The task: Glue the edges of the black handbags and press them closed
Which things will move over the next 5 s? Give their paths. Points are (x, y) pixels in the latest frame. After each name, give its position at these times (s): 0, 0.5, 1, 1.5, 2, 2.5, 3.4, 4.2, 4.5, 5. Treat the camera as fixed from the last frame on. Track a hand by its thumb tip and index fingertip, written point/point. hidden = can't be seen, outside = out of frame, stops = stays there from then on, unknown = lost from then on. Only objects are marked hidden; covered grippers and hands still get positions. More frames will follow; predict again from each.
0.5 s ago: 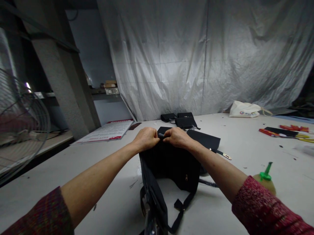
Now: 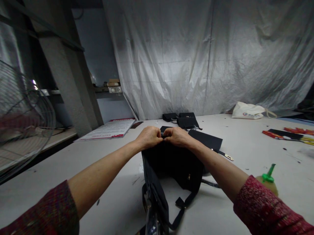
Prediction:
black handbag with straps: (171, 168) (167, 172) (166, 171) (166, 171) (167, 171) (166, 172) stops
left hand: (161, 139)/(159, 140) (156, 146)/(153, 140) (154, 145)/(155, 142) (156, 145)/(155, 144) (154, 141)/(152, 143) (153, 142)/(152, 144) (150, 144)/(152, 143) (148, 143)/(150, 144) (149, 143)/(149, 144) (148, 147)/(153, 144)
right hand: (165, 140)/(164, 138) (165, 140)/(163, 139) (165, 140)/(163, 139) (165, 140)/(163, 139) (165, 140)/(162, 139) (162, 141)/(159, 139) (160, 141)/(159, 141) (159, 141)/(159, 141) (160, 141)/(158, 141) (164, 142)/(163, 142)

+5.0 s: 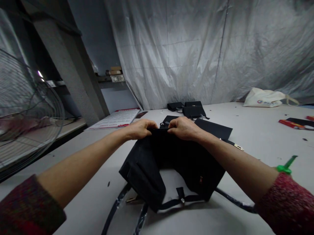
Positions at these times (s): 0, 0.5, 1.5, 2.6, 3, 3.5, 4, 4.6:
left hand: (153, 136)/(159, 134) (156, 130)/(158, 129) (157, 129)/(157, 130) (158, 129)/(157, 130) (159, 125)/(162, 126) (157, 127)/(162, 128) (158, 127)/(161, 128) (163, 128)/(162, 131)
right hand: (170, 131)/(170, 131) (169, 130)/(166, 126) (165, 129)/(165, 129) (165, 128)/(166, 127) (176, 117)/(174, 115) (169, 129)/(168, 128) (168, 129)/(168, 129) (175, 127)/(174, 125)

